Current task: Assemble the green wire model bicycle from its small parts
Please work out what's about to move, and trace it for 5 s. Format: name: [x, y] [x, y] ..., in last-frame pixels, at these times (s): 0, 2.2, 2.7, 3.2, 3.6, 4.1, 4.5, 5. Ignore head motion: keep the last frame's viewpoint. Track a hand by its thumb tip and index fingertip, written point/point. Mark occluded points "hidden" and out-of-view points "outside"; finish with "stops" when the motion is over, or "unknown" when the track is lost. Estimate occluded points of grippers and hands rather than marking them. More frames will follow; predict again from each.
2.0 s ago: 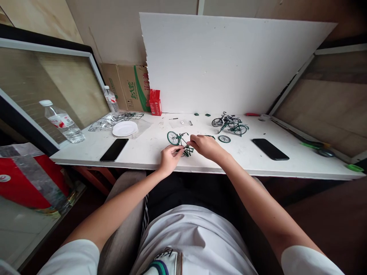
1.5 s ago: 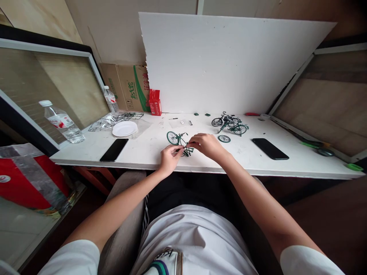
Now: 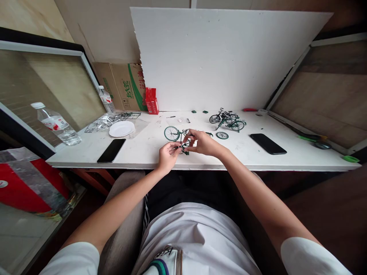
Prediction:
green model bicycle frame with front wheel: [179, 139] [182, 141] [182, 141] [180, 141] [179, 139] [172, 136] [169, 136] [175, 137]
small black screwdriver: [188, 143] hidden hidden hidden hidden [204, 140] [199, 140] [208, 141]
left hand: [182, 148]/[178, 146] [184, 149]/[171, 138] [184, 149]/[171, 138] [183, 149]/[175, 141] [181, 147]/[177, 140] [175, 143]/[172, 138] [172, 141]/[167, 138] [178, 146]/[171, 143]

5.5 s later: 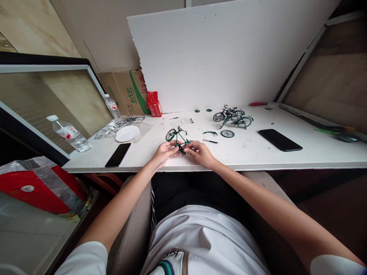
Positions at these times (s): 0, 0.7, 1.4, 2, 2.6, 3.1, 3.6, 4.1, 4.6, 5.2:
loose model bicycle wheel: [227, 134] [227, 134] [227, 136] [228, 134] [225, 125] [229, 114] [248, 113] [307, 95] [285, 102] [239, 144]
right hand: [183, 149]/[185, 152] [231, 119]/[226, 127] [226, 139]/[228, 132] [224, 135]/[225, 130] [224, 124]/[227, 124] [227, 117]/[226, 115] [244, 111]/[245, 113] [308, 88]/[317, 88] [282, 99]/[291, 99] [234, 141]/[233, 139]

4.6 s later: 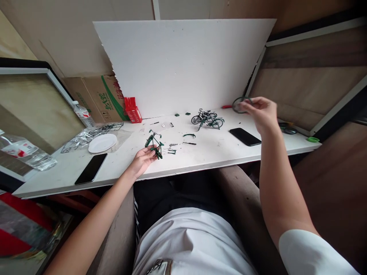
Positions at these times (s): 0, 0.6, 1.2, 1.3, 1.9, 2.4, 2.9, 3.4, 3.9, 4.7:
loose model bicycle wheel: [242, 105] [214, 143] stops
green model bicycle missing its front wheel: [212, 122] [212, 122] [212, 122] [212, 122] [214, 111] [216, 102] [236, 90] [226, 108] [218, 122] [215, 123]
right hand: [240, 102]/[247, 102] [209, 141]/[209, 139] [214, 129]/[216, 127] [217, 125]/[219, 121] unknown

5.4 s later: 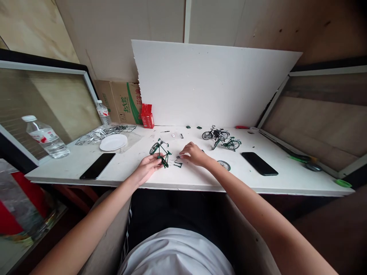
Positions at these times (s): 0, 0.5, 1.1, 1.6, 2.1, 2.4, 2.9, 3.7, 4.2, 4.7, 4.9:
small black screwdriver: [197, 159] [197, 159] [197, 159] [197, 159] [197, 159] [197, 159] [197, 159] [170, 157] stops
right hand: [182, 156]/[179, 156] [183, 157]/[179, 154] [162, 163]/[164, 162] [164, 159]/[165, 161] [164, 164]/[163, 165] [195, 155]/[195, 153] [201, 157]/[201, 158] [171, 154]/[171, 158] stops

